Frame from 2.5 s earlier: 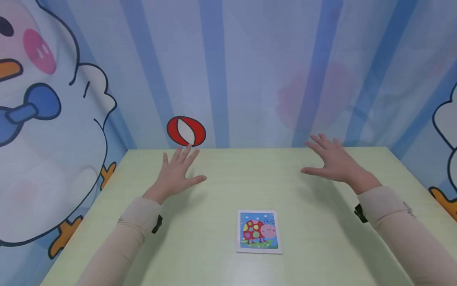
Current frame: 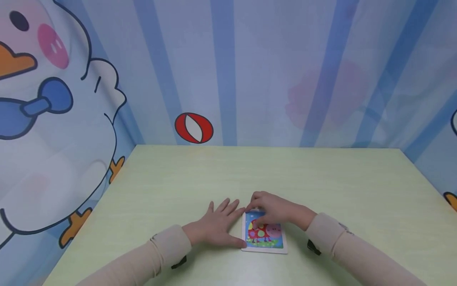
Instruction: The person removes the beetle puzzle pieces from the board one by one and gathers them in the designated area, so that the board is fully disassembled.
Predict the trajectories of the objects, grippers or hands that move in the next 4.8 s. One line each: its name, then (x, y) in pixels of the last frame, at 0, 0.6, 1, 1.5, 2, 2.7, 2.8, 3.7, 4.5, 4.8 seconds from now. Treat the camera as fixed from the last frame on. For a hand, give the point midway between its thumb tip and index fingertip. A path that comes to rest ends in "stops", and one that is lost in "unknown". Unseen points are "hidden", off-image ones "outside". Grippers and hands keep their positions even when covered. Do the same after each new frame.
blue corner puzzle piece with yellow tab: (251, 217) (250, 216) (251, 216) (250, 215) (251, 215) (252, 215) (252, 215) (251, 215) (293, 200) (309, 200)
right hand: (246, 213) (245, 212) (245, 212) (246, 210) (247, 212) (247, 212) (246, 212) (247, 208) (287, 192) (301, 193)

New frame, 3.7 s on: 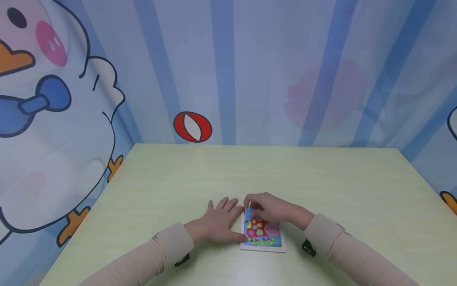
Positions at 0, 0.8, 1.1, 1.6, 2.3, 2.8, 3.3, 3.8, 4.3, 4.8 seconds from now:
blue corner puzzle piece with yellow tab: (249, 214) (291, 199) (307, 199) (311, 201) stops
right hand: (246, 207) (285, 191) (299, 192) (302, 193) (303, 193) (290, 187) (267, 199) (256, 209) stops

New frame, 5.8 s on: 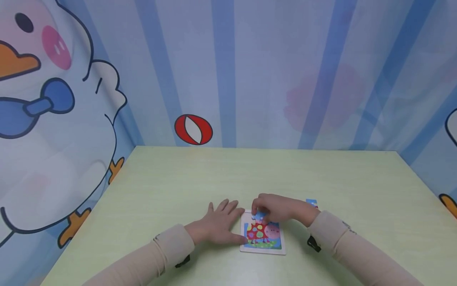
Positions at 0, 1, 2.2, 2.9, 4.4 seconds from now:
blue and red edge puzzle piece: (259, 217) (260, 216) (262, 214) (274, 206) (333, 204)
right hand: (255, 213) (256, 213) (259, 210) (271, 201) (323, 196)

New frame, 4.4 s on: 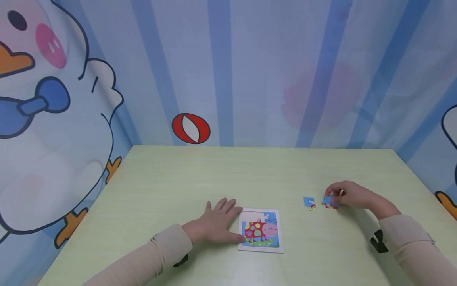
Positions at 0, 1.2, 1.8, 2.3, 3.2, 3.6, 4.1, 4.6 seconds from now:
right hand: (320, 195) (315, 192) (293, 190) (275, 198) (263, 216) stops

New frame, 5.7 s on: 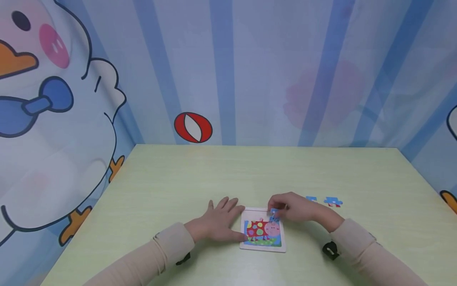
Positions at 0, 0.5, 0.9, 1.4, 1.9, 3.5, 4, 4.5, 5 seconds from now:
blue corner puzzle piece with antennae: (274, 214) (296, 204) (322, 198) (346, 196) (353, 202) stops
right hand: (268, 207) (287, 197) (311, 191) (332, 188) (339, 193) (326, 183) (296, 186) (271, 197) (253, 210)

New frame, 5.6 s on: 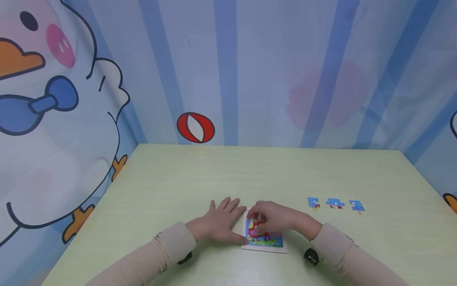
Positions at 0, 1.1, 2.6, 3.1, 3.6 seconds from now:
puzzle piece with spotted shell and blue edge: (251, 226) (251, 226) (263, 223) (294, 219) (310, 220)
right hand: (249, 219) (248, 220) (260, 213) (287, 211) (301, 211)

